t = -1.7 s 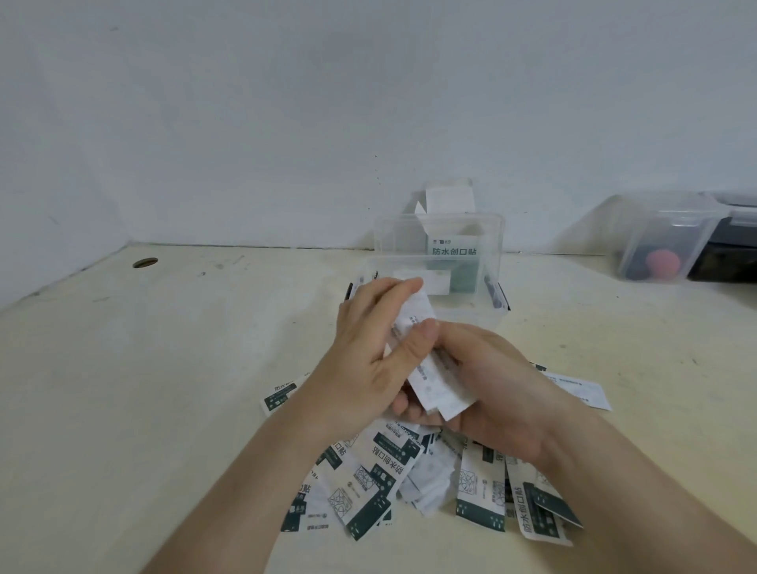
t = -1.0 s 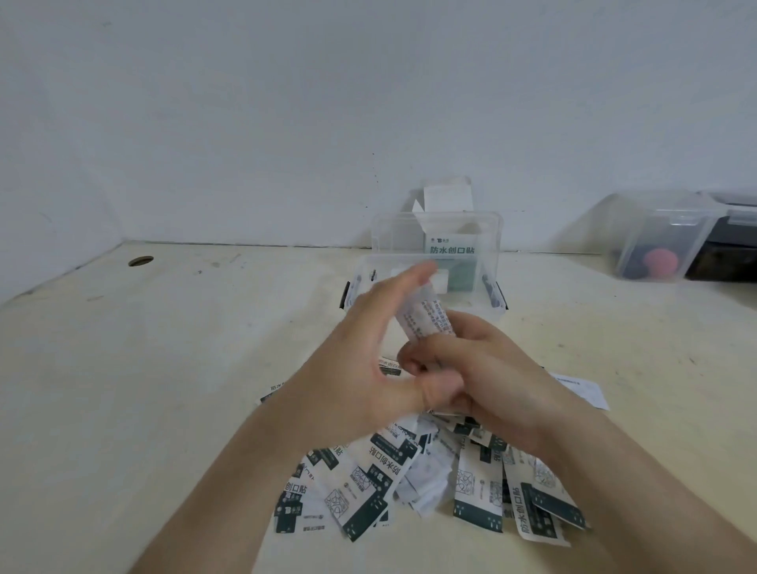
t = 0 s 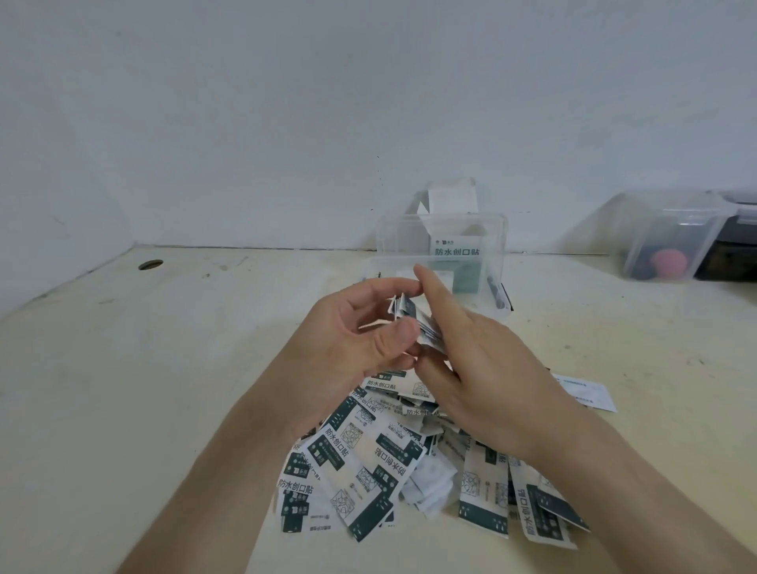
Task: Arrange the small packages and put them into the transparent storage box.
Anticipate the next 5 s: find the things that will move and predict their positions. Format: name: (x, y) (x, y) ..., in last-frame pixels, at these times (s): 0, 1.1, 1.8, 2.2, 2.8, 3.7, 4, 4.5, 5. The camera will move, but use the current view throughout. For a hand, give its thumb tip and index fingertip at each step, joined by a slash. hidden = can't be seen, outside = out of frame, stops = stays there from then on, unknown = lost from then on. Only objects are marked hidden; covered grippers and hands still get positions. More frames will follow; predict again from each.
stack of bandage packets: (419, 322) (449, 350) (440, 350) (425, 344) (429, 347) (439, 342) (437, 332) (435, 322) (446, 385)
left hand: (429, 324)/(431, 289) (414, 378)/(421, 351) (413, 334)/(437, 325) (411, 342)/(412, 308) (421, 343)/(410, 280) (413, 325)/(433, 302) (435, 330)/(448, 300) (408, 313)/(409, 278) (405, 347)/(424, 336)
right hand: (403, 347)/(402, 255) (427, 353)/(456, 381) (434, 320)/(413, 380) (439, 304)/(416, 371) (423, 336)/(393, 361) (432, 306)/(418, 337) (445, 296)/(421, 315) (450, 289)/(448, 312) (399, 370)/(399, 360)

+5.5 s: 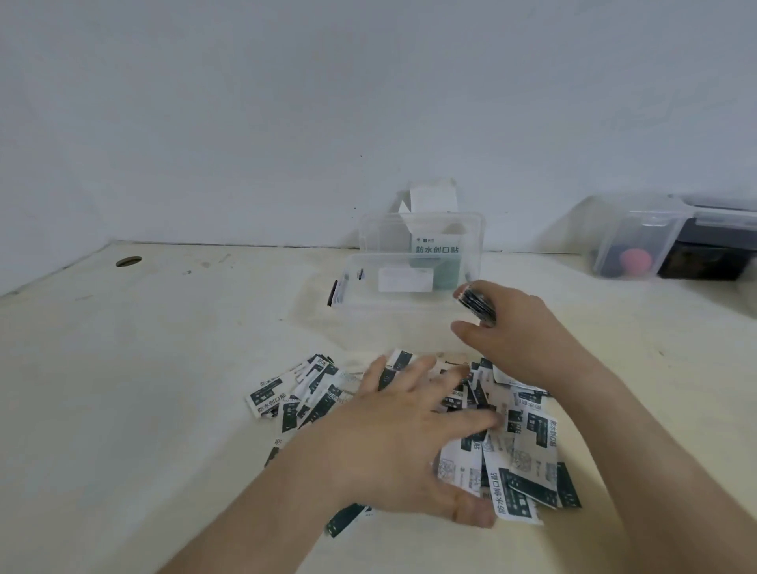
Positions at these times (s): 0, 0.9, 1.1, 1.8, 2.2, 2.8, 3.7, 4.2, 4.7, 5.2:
stack of bandage packets: (477, 304) (605, 299) (593, 320) (597, 317) (586, 277) (496, 282) (498, 287) (503, 298) (508, 289) (456, 337)
pile of loose bandage packets: (414, 426) (370, 430) (341, 436) (227, 422) stops
transparent storage box: (405, 285) (540, 279) (545, 299) (508, 351) (508, 356) (492, 353) stops
left hand: (494, 513)/(505, 403) (608, 437)/(577, 378) (487, 421)/(479, 370) (457, 352)/(447, 292) (464, 359)/(462, 338) (509, 265)/(499, 260) (548, 393)/(513, 205) (531, 355)/(529, 219) (549, 340)/(537, 227) (441, 323)/(440, 287)
right hand: (452, 319)/(452, 297) (582, 300)/(599, 324) (584, 323)/(600, 345) (603, 351)/(583, 349) (569, 300)/(546, 262) (476, 305)/(490, 262) (485, 285)/(477, 289) (494, 282)/(471, 277) (498, 284)/(475, 271) (456, 358)/(468, 344)

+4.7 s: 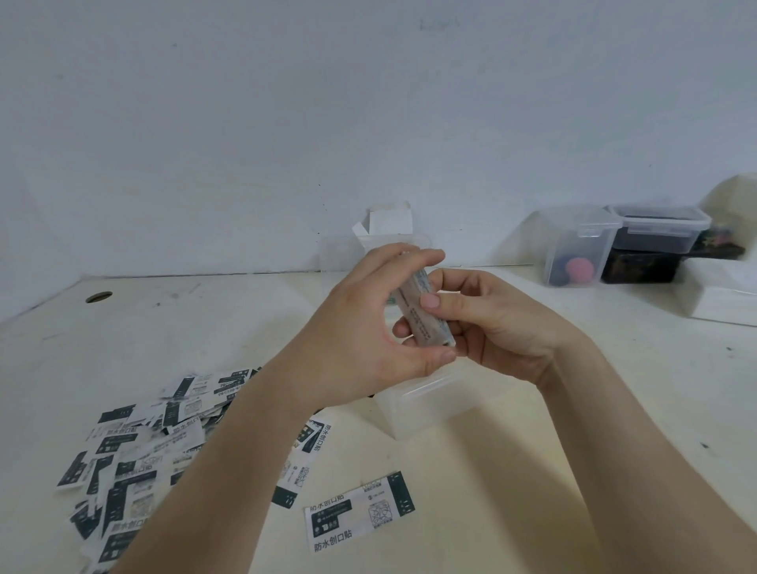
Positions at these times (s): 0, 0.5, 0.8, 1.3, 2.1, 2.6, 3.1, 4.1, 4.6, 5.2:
stack of bandage packets: (425, 310) (402, 354) (405, 377) (396, 382) (370, 393) (344, 404) stops
stack of bandage packets: hidden hidden hidden hidden hidden (240, 409) (203, 381) (226, 384) (206, 386) (226, 347)
left hand: (459, 355)/(448, 252) (380, 342)/(381, 309) (377, 342)/(376, 308) (373, 342)/(374, 308) (195, 566)/(231, 414) (236, 429)/(241, 357) (203, 370)/(196, 356) (211, 354)/(228, 359) (190, 350)/(223, 362) (223, 364)/(231, 314)
right hand: (412, 306)/(402, 294) (399, 374)/(414, 359) (383, 381)/(397, 373) (391, 349)/(389, 356) (232, 449)/(233, 405) (254, 416)/(249, 387) (223, 393)/(213, 373) (227, 380)/(229, 388) (230, 388)/(201, 360) (196, 370)/(191, 371)

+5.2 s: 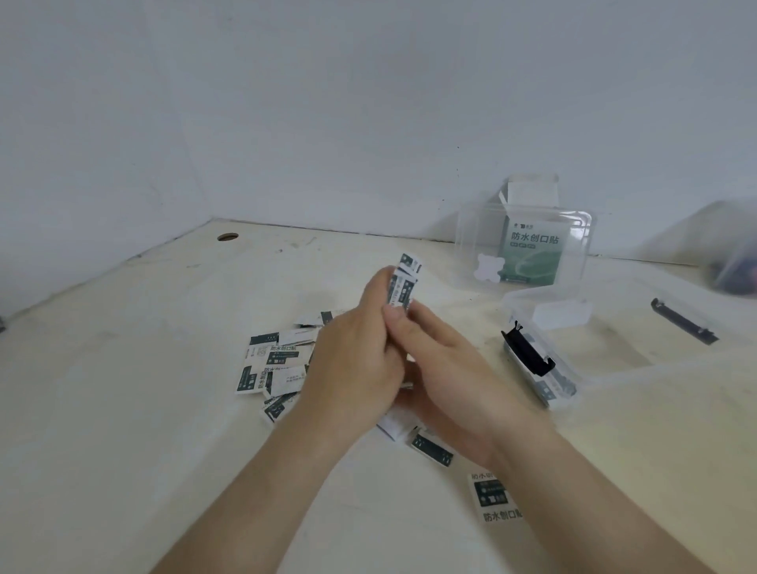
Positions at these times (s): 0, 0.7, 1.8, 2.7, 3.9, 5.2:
stack of bandage packets: (400, 296) (432, 326) (395, 334) (384, 366) (456, 300) (572, 353)
left hand: (393, 312)/(403, 263) (446, 369)/(439, 309) (380, 294)/(386, 327) (382, 283)/(362, 327) (498, 354)/(475, 245) (537, 307)/(546, 295)
right hand: (380, 313)/(361, 314) (440, 276)/(380, 322) (380, 336)/(372, 355) (372, 349)/(361, 373) (433, 293)/(448, 307) (576, 346)/(584, 345)

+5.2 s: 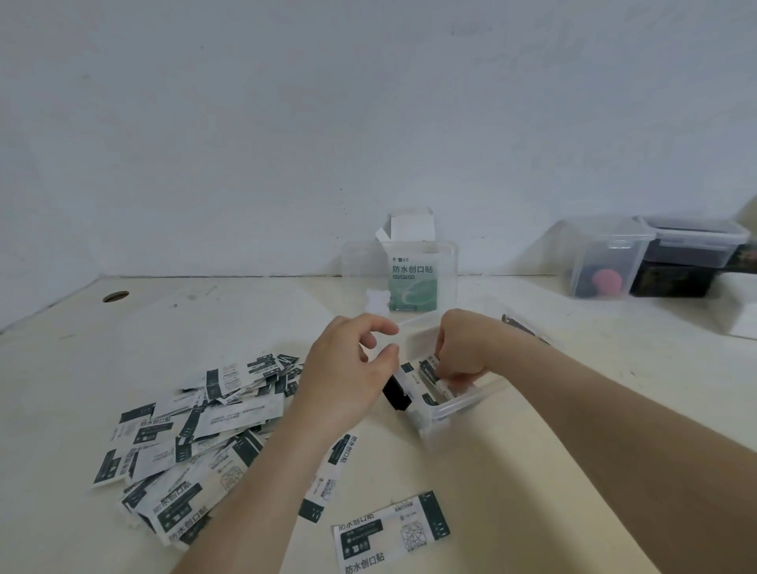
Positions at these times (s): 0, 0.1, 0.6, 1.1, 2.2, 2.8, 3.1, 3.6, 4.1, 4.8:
stack of bandage packets: hidden hidden hidden hidden (266, 412) (250, 374) (284, 370) (266, 372) (317, 376) (315, 381)
left hand: (396, 342)/(402, 329) (397, 342)/(401, 331) (397, 343)/(398, 333) (395, 344)/(400, 334) (249, 412)/(260, 401) (251, 360)/(246, 357) (261, 366)/(275, 379) (265, 372)/(261, 343) (252, 463)/(248, 400) (254, 398)/(252, 389)
right hand: (447, 368)/(450, 368) (448, 360)/(449, 362) (438, 376)/(443, 363) (442, 387)/(459, 381) (284, 420)/(272, 413) (262, 371)/(269, 382) (285, 365)/(299, 382) (269, 352)/(263, 351) (314, 358)/(294, 364) (303, 362)/(284, 362)

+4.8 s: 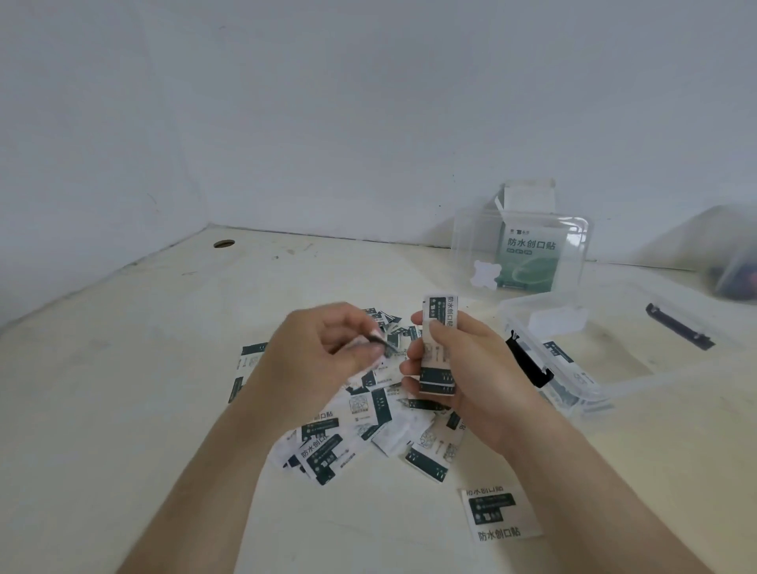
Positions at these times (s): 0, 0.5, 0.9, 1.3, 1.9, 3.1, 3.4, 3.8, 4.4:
stack of bandage packets: (439, 343) (381, 362) (436, 342) (436, 343) (389, 335) (404, 355) (396, 339) (383, 360) (396, 362)
left hand: (387, 349)/(389, 339) (384, 334)/(381, 295) (375, 447)/(390, 380) (381, 356)/(375, 320) (370, 313)/(396, 296) (420, 395)/(406, 270) (441, 377)/(406, 267) (366, 286)/(372, 336) (398, 264)/(384, 322)
right hand: (428, 323)/(408, 320) (381, 321)/(344, 341) (417, 325)/(399, 317) (416, 325)/(397, 321) (386, 334)/(360, 328) (384, 325)/(356, 334) (395, 350)/(385, 333) (384, 360)/(353, 341) (376, 366)/(395, 359)

